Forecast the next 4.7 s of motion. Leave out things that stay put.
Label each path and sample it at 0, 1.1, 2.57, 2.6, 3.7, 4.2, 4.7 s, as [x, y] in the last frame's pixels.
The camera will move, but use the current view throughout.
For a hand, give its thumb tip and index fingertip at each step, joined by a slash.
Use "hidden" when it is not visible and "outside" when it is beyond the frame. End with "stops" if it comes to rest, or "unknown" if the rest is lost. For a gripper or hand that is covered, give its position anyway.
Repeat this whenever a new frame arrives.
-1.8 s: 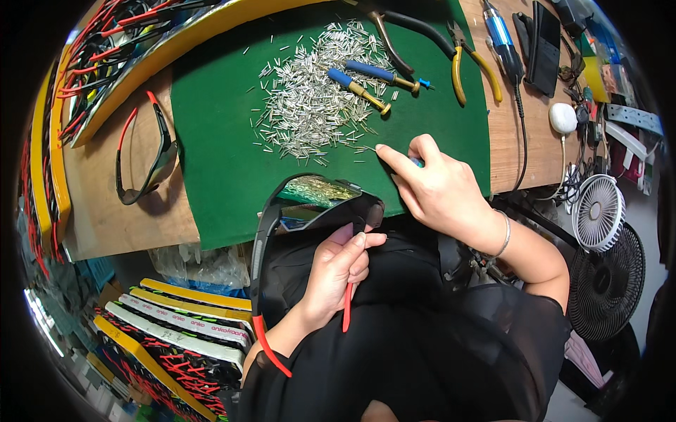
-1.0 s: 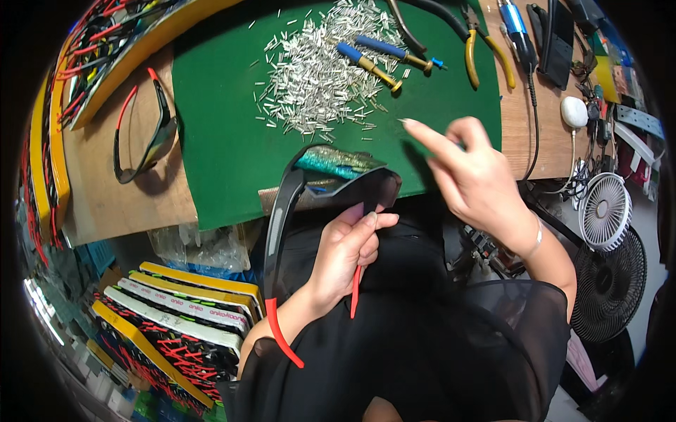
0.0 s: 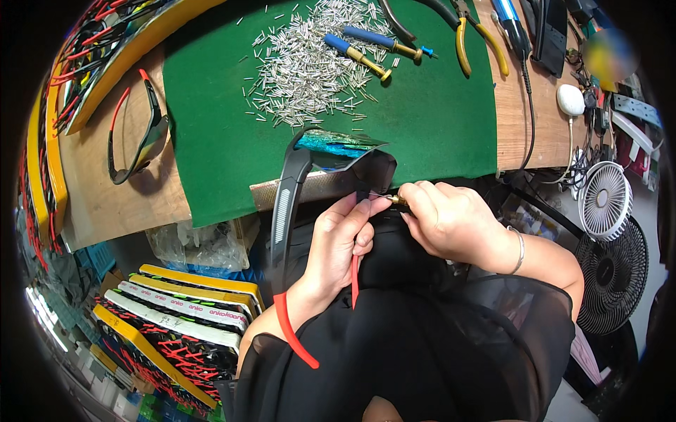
black sunglasses with red tips: [333, 160] [338, 175] [302, 134] [284, 145] [128, 183] stops
black sunglasses with red tips: [145, 148] [145, 148] [145, 148] [145, 148] [275, 192] [357, 248] [352, 260]
green rotary tool: [428, 209] [419, 208] [476, 114] stops
left hand: [364, 200]/[376, 198] [359, 200]/[376, 195] [304, 190]/[293, 150] [276, 190]/[262, 145] [114, 187]/[106, 176] [345, 180]/[356, 151] [342, 180]/[354, 153]
right hand: [417, 215]/[412, 195] [404, 207]/[403, 199] [319, 156]/[331, 152] [309, 169]/[326, 163] [379, 197]/[354, 189] [393, 175]/[383, 114] [386, 159]/[375, 134]

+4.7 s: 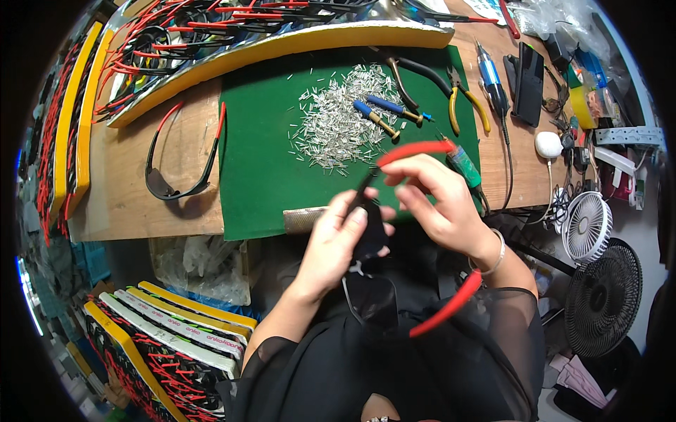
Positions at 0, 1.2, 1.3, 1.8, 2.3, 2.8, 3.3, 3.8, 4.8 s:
black sunglasses with red tips: [368, 266] [345, 197] [348, 195] [331, 196] [333, 197] [336, 202] [333, 209] [328, 225] [316, 184]
blue and brass screwdriver: [376, 119] [376, 119] [375, 113] [411, 124] [415, 226] [411, 225] [410, 226] [403, 220] [422, 186]
left hand: [363, 208]/[372, 192] [383, 233]/[397, 238] [389, 233]/[400, 238] [377, 233]/[389, 232] [376, 229]/[387, 230] [376, 227]/[388, 231] [375, 227]/[388, 235] [374, 228]/[387, 242] [363, 225]/[377, 229]
right hand: [398, 191]/[391, 174] [418, 185]/[412, 174] [394, 130]/[392, 123] [405, 130]/[408, 117] [414, 230]/[412, 221] [411, 233]/[409, 223] [406, 233]/[406, 220] [408, 228]/[407, 220] [424, 192]/[420, 180]

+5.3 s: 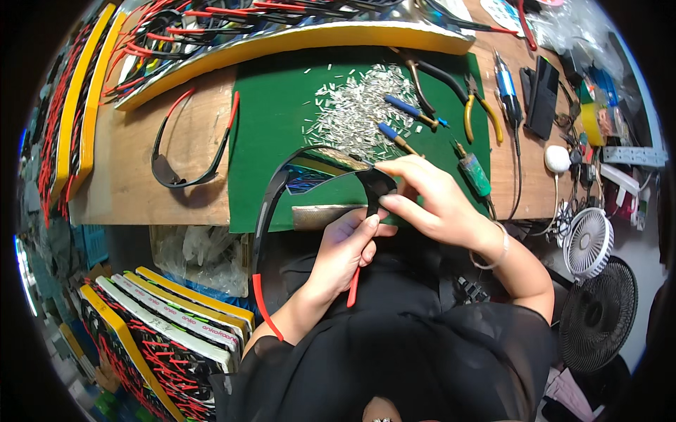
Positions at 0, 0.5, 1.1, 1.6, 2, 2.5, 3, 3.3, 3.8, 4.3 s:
black sunglasses with red tips: [180, 175] [180, 175] [180, 175] [180, 175] [180, 175] [180, 175] [187, 179] outside hidden hidden
black sunglasses with red tips: [327, 172] [339, 153] [336, 228] [319, 218] [180, 234] [194, 184] [191, 186] [186, 5] hidden hidden
left hand: [372, 214]/[382, 215] [368, 212]/[381, 210] [325, 188]/[340, 162] [305, 185]/[312, 171] [152, 218]/[161, 208] [155, 177]/[173, 170] [163, 198]/[170, 184] [173, 198]/[174, 188] [193, 195]/[188, 190] [196, 190]/[192, 187]
right hand: [387, 203]/[384, 173] [379, 176]/[378, 180] [370, 234]/[391, 247] [393, 235]/[378, 220] [391, 223]/[383, 203] [316, 200]/[308, 183] [226, 191]/[225, 185] [233, 12]/[232, 7] outside outside

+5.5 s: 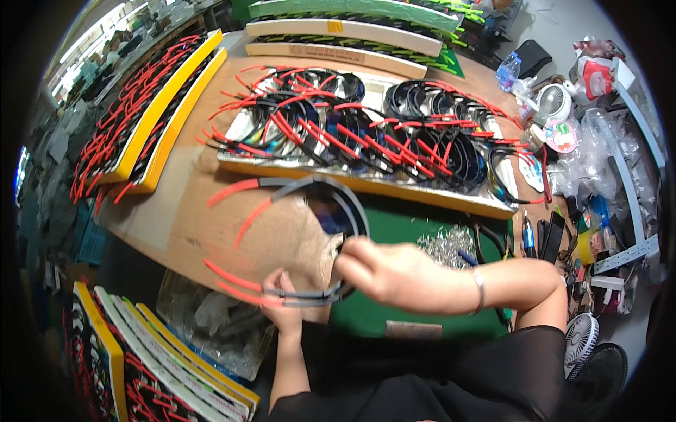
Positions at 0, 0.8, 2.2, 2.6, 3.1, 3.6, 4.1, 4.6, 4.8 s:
black sunglasses with red tips: [338, 227] [329, 266] [436, 358] [444, 367] [455, 353] [416, 320] [411, 312] [409, 316] [409, 318]
black sunglasses with red tips: [343, 237] [332, 263] [288, 249] stops
blue and brass screwdriver: [462, 282] [462, 282] [462, 282] [462, 282] [462, 282] [462, 282] [480, 276] [463, 342] [463, 342]
left hand: [283, 275]/[279, 271] [304, 265]/[287, 261] [447, 320]/[449, 304] [450, 332]/[453, 321] [459, 341]/[460, 332] [437, 349]/[443, 351] [432, 342]/[442, 343] stops
right hand: [365, 276]/[356, 265] [356, 228]/[359, 223] [489, 364]/[482, 358] [470, 330]/[470, 321] [471, 319]/[473, 309] [481, 290]/[482, 272] [475, 280]/[481, 274] [463, 342]/[463, 339] [464, 342]/[464, 340]

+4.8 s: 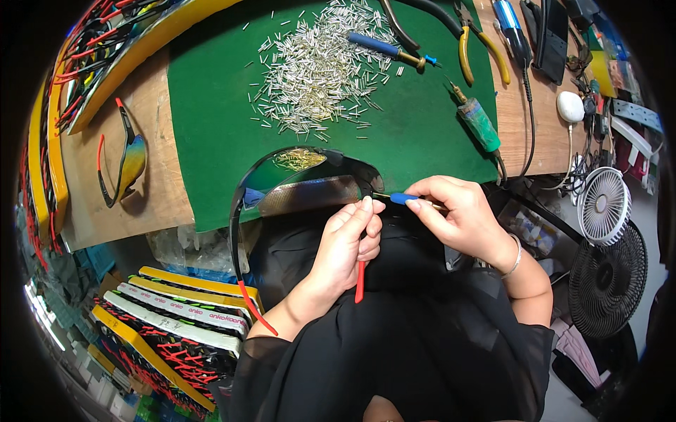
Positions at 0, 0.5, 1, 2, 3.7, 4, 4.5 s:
black sunglasses with red tips: [312, 171] [312, 181] [317, 200] [338, 226] [363, 138] [334, 147] [332, 175]
blue and brass screwdriver: [416, 200] [416, 197] [415, 205] [406, 211] hidden hidden [415, 203]
left hand: [365, 198]/[380, 207] [366, 200]/[381, 209] [366, 202]/[382, 211] [361, 210]/[377, 222] [374, 202]/[385, 190] [367, 201]/[384, 200] [365, 200]/[382, 209]
right hand: [415, 202]/[416, 197] [413, 205]/[414, 193] [405, 211]/[409, 198] [402, 219]/[402, 201] [371, 159]/[361, 147] [371, 170]/[365, 156] [408, 206]/[405, 199]

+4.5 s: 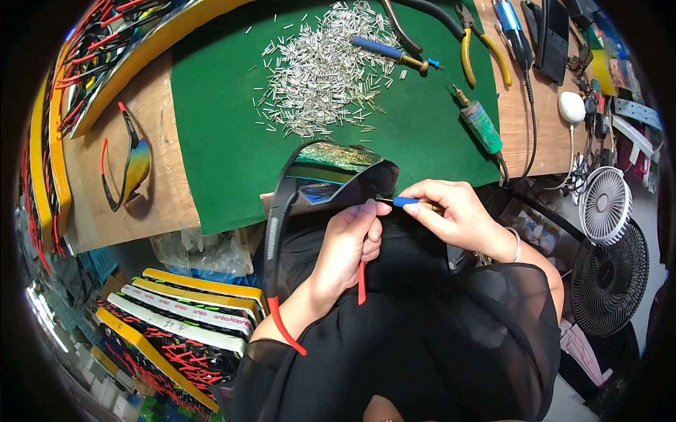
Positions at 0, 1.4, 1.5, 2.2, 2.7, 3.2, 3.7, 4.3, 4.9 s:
black sunglasses with red tips: [336, 176] [325, 196] [328, 200] [338, 155] [410, 218] [376, 148] [129, 193] stops
black sunglasses with red tips: [134, 169] [134, 169] [134, 169] [134, 169] [134, 169] [134, 169] [135, 179] [126, 185] [346, 219]
blue and brass screwdriver: [418, 204] [402, 200] [402, 203] [417, 205] [406, 192] [394, 179] [380, 165] [391, 156] [467, 184]
left hand: [368, 202]/[386, 210] [369, 202]/[381, 225] [372, 205]/[381, 229] [367, 202]/[382, 214] [378, 202]/[392, 202] [332, 190]/[318, 146] [149, 143]/[143, 138] [131, 192]/[127, 190] [349, 232]/[354, 224]
right hand: [412, 207]/[408, 200] [410, 207]/[407, 200] [408, 211]/[404, 201] [413, 213]/[411, 195] [381, 178]/[368, 154] [365, 182]/[354, 177] [366, 176]/[357, 176] [378, 169]/[368, 160] [461, 204]/[449, 186]

